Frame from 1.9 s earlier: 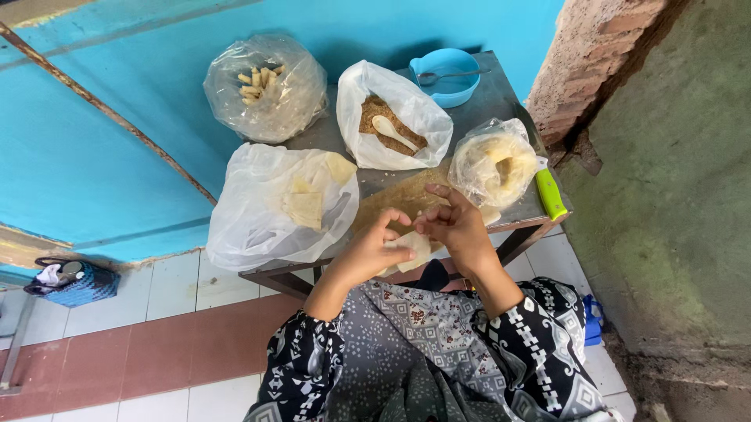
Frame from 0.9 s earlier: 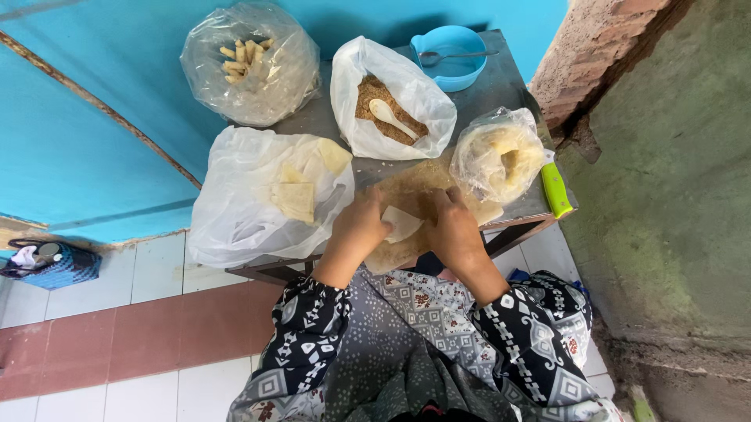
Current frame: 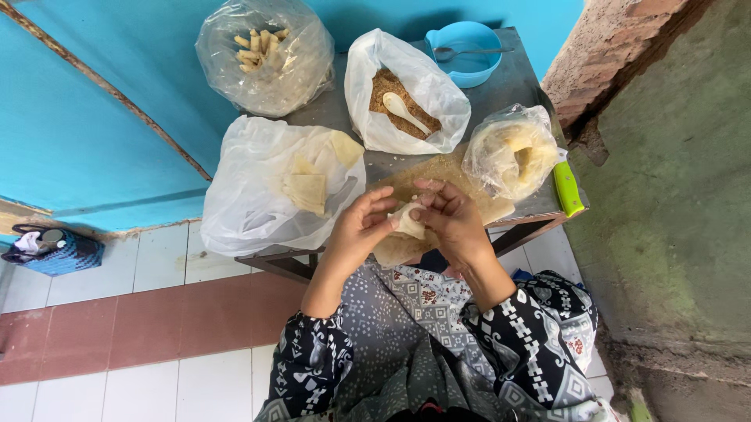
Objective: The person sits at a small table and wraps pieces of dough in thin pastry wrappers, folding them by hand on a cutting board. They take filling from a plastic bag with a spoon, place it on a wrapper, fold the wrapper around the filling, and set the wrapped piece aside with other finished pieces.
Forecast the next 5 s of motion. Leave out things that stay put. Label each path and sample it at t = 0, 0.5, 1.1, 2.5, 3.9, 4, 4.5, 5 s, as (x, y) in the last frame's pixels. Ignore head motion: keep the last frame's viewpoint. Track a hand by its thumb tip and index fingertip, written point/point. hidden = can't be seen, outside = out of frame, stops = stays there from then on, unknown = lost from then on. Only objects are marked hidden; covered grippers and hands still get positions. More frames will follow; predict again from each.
thin pale pastry wrapper: (408, 220) (414, 219) (409, 218) (349, 228) (404, 218) (404, 221) stops
left hand: (397, 222)/(393, 190) (378, 245)/(382, 235) (369, 200)/(363, 176) (343, 231)/(344, 220) (398, 227)/(394, 222) (397, 230)/(394, 225) (403, 254)/(399, 232) (406, 260)/(398, 232)
right hand: (415, 212)/(415, 185) (429, 204)/(429, 186) (417, 209)/(407, 181) (382, 187)/(365, 152) (421, 222)/(416, 187) (437, 218)/(433, 187) (416, 170)/(409, 165) (493, 180)/(484, 156)

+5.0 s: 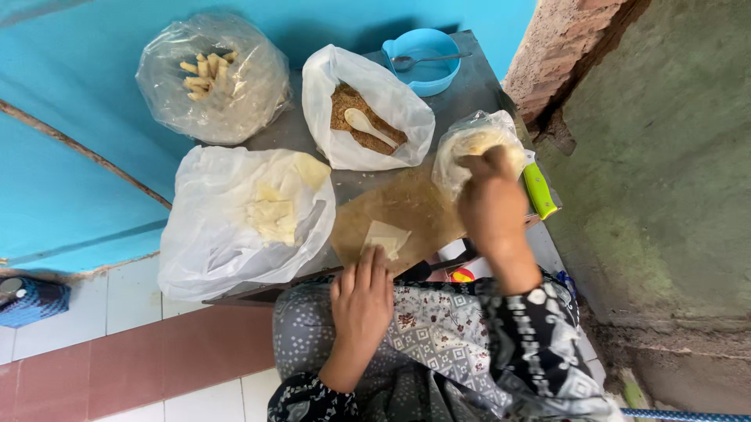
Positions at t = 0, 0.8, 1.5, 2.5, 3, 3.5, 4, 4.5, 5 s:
white plastic spoon: (367, 125) (367, 125) (367, 125) (392, 126) (401, 127) (412, 131) (426, 171) (409, 234) (407, 218)
left hand: (389, 276)/(377, 249) (392, 272)/(380, 245) (397, 280)/(383, 248) (386, 252)/(377, 243) (378, 247)/(369, 242) (374, 252)/(367, 256) (378, 248)/(372, 248) stops
right hand: (467, 186)/(455, 163) (462, 219)/(439, 203) (422, 239)/(385, 208) (407, 107)/(398, 85) (417, 115)/(422, 99) (427, 120)/(434, 106) (459, 165)/(470, 147) (436, 233)/(440, 219) (434, 240)/(425, 227)

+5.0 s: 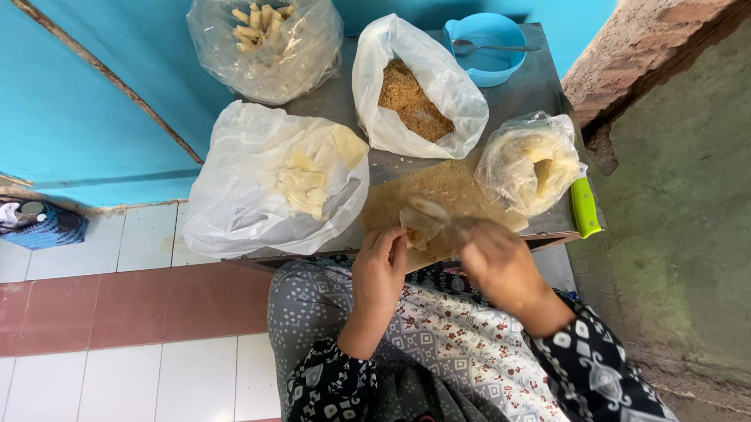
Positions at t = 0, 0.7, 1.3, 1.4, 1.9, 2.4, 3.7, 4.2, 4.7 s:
white plastic spoon: (437, 212) (427, 108) stops
left hand: (403, 239)/(401, 230) (404, 239)/(404, 230) (408, 238)/(407, 230) (408, 238)/(406, 231) (410, 242)/(409, 233) (413, 251)/(406, 235) (412, 251)/(407, 237) (415, 244)/(409, 235) (407, 227)/(397, 225)
right hand: (461, 240)/(455, 225) (436, 218)/(436, 188) (432, 217)/(428, 180) (426, 221)/(422, 182) (418, 225)/(418, 203) (432, 252)/(417, 227) (443, 264)/(413, 231) (424, 235)/(425, 208) (418, 229)/(422, 205)

